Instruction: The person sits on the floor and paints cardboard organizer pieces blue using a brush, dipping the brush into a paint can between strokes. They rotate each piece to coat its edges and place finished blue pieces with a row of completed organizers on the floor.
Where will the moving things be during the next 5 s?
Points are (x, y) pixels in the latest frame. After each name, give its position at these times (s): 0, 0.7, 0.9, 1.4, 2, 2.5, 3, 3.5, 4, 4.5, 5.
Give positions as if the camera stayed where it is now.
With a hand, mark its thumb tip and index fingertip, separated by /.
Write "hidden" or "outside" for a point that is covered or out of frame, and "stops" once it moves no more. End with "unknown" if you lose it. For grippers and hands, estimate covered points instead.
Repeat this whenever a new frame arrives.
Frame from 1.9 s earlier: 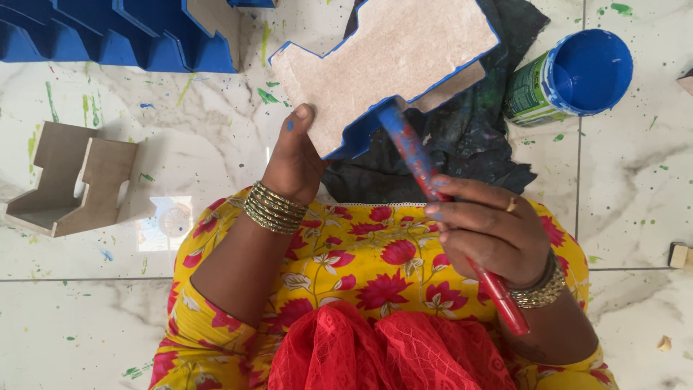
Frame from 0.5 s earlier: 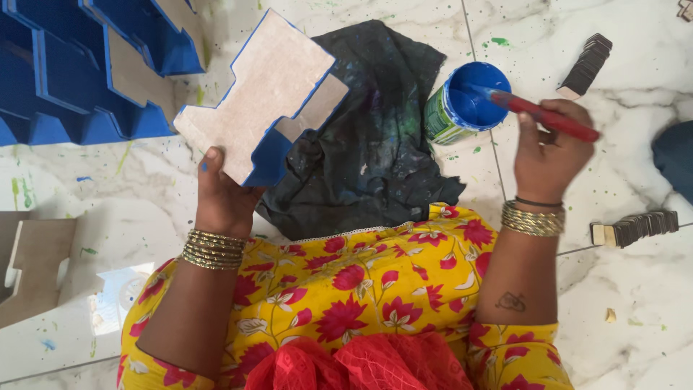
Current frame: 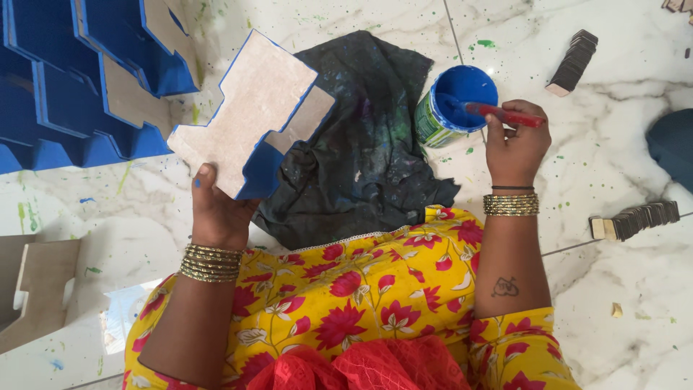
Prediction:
partly blue cardboard organizer: (254, 117) (255, 117) (258, 117) (257, 117) (257, 116) (259, 114) (260, 115) (262, 114) (264, 113) (274, 112) (301, 97)
red-handled paintbrush: (496, 113) (552, 114) (550, 115) (551, 117) (559, 118) (558, 116) (559, 114) (561, 111) (552, 83) (547, 77) (484, 141)
left hand: (205, 166)/(227, 145) (207, 169)/(227, 147) (206, 166)/(229, 147) (208, 166)/(231, 149) (211, 166)/(232, 145) (212, 167)/(232, 148) (213, 165)/(233, 148) (217, 164)/(239, 146) (221, 164)/(240, 147) (231, 163)/(246, 153) (259, 147)/(277, 148)
right hand: (489, 115)/(508, 105) (551, 115)/(572, 110) (546, 116)/(570, 110) (557, 112)/(580, 110) (566, 115)/(591, 112) (558, 114)/(582, 111) (579, 114)/(604, 110) (613, 120)/(606, 118) (609, 112)/(597, 116) (601, 101)/(591, 103) (531, 150)/(553, 131)

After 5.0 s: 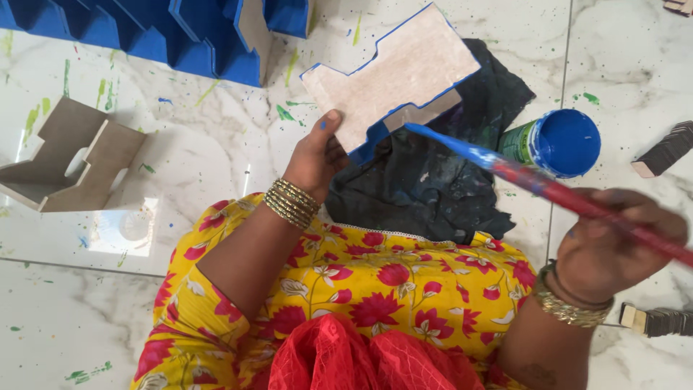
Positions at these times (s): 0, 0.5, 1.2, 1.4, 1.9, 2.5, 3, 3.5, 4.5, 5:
partly blue cardboard organizer: (390, 81) (413, 86) (414, 97) (413, 100) (412, 100) (411, 100) (413, 102) (413, 104) (411, 105) (405, 105)
red-handled paintbrush: (558, 193) (486, 221) (507, 239) (482, 228) (512, 247) (525, 253) (510, 233) (491, 228) (482, 233) (500, 256)
left hand: (333, 115)/(344, 122) (354, 120)/(366, 128) (348, 120)/(359, 125) (346, 122)/(357, 128) (345, 121)/(356, 126) (344, 120)/(355, 128) (348, 123)/(358, 130) (346, 124)/(358, 128) (348, 125)/(358, 132) (344, 124)/(356, 126)
right hand: (605, 220)/(634, 210) (473, 233)/(499, 232) (489, 247)/(526, 252) (463, 231)/(494, 237) (494, 256)/(532, 259) (506, 269)/(546, 273) (491, 237)/(526, 245) (470, 226)/(502, 237) (461, 229)/(492, 241) (485, 264)/(512, 269)

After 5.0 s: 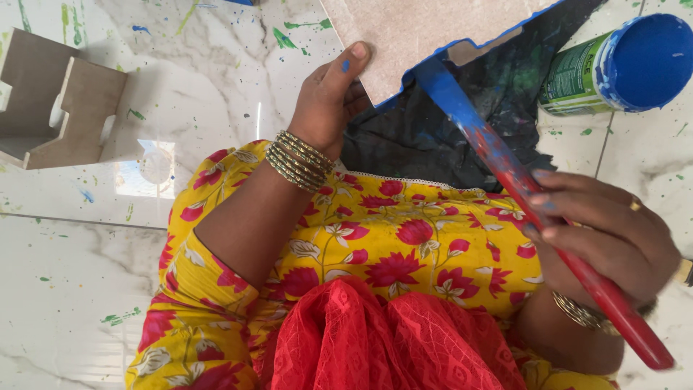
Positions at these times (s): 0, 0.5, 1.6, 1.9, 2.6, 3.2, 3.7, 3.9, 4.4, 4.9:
partly blue cardboard organizer: (433, 22) (430, 30) (373, 86) (373, 83) (387, 59) (406, 21) (412, 23) (406, 24) (413, 30) (414, 36)
red-handled paintbrush: (539, 209) (550, 171) (546, 182) (556, 192) (552, 204) (569, 209) (567, 199) (574, 198) (547, 214) (516, 212)
left hand: (357, 51)/(372, 53) (361, 50)/(376, 56) (334, 57)/(362, 66) (332, 55)/(362, 65) (339, 44)/(358, 47) (341, 40)/(358, 48) (347, 46)/(365, 50) (346, 47)/(364, 51) (351, 50)/(370, 54) (353, 50)/(370, 55)
right hand: (520, 217)/(553, 225) (518, 170)/(558, 184) (509, 177)/(546, 185) (521, 197)/(561, 206) (523, 218)/(570, 230) (549, 234)/(593, 238) (555, 221)/(600, 233) (555, 228)/(609, 246) (529, 225)/(567, 233) (494, 216)/(521, 226)

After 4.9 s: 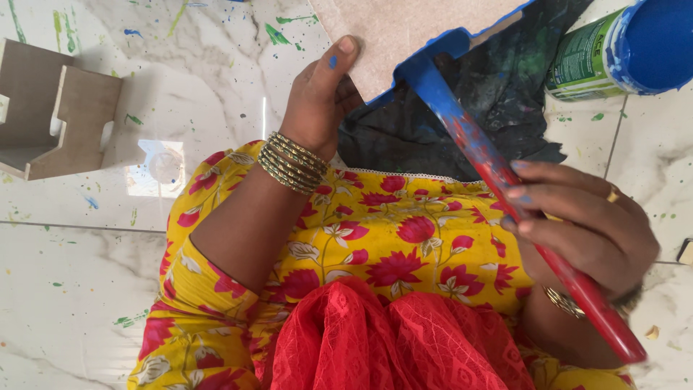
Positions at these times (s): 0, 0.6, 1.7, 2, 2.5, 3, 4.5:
partly blue cardboard organizer: (412, 24) (385, 70) (366, 77) (368, 76) (372, 82) (365, 81) (366, 69)
red-handled paintbrush: (522, 206) (557, 156) (577, 168) (592, 162) (574, 166) (566, 171) (580, 146)
left hand: (348, 42)/(368, 46) (341, 48)/(368, 56) (323, 47)/(351, 57) (330, 49)/(358, 58) (333, 53)/(361, 65) (324, 50)/(354, 60) (326, 42)/(347, 44)
right hand: (499, 210)/(527, 221) (526, 155)/(561, 168) (584, 223)/(618, 228) (553, 175)/(594, 181) (540, 165)/(576, 168) (526, 163)/(564, 164) (596, 208)/(628, 212)

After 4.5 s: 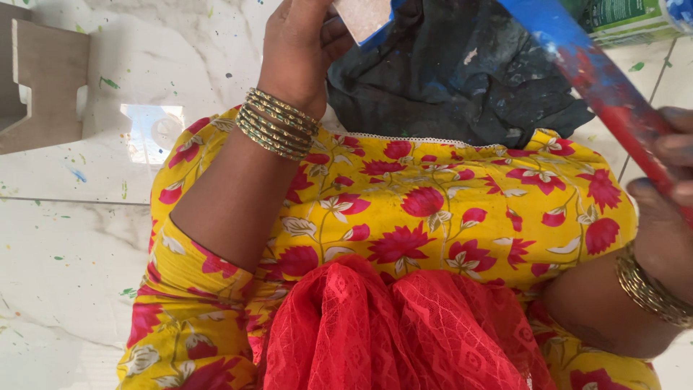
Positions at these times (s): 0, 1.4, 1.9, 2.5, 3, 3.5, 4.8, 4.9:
partly blue cardboard organizer: (368, 16) outside outside outside outside outside outside outside
red-handled paintbrush: (612, 103) outside outside (682, 12) outside outside outside outside
right hand: (622, 174)/(660, 177) outside outside (678, 3)/outside (689, 56)/outside outside outside outside

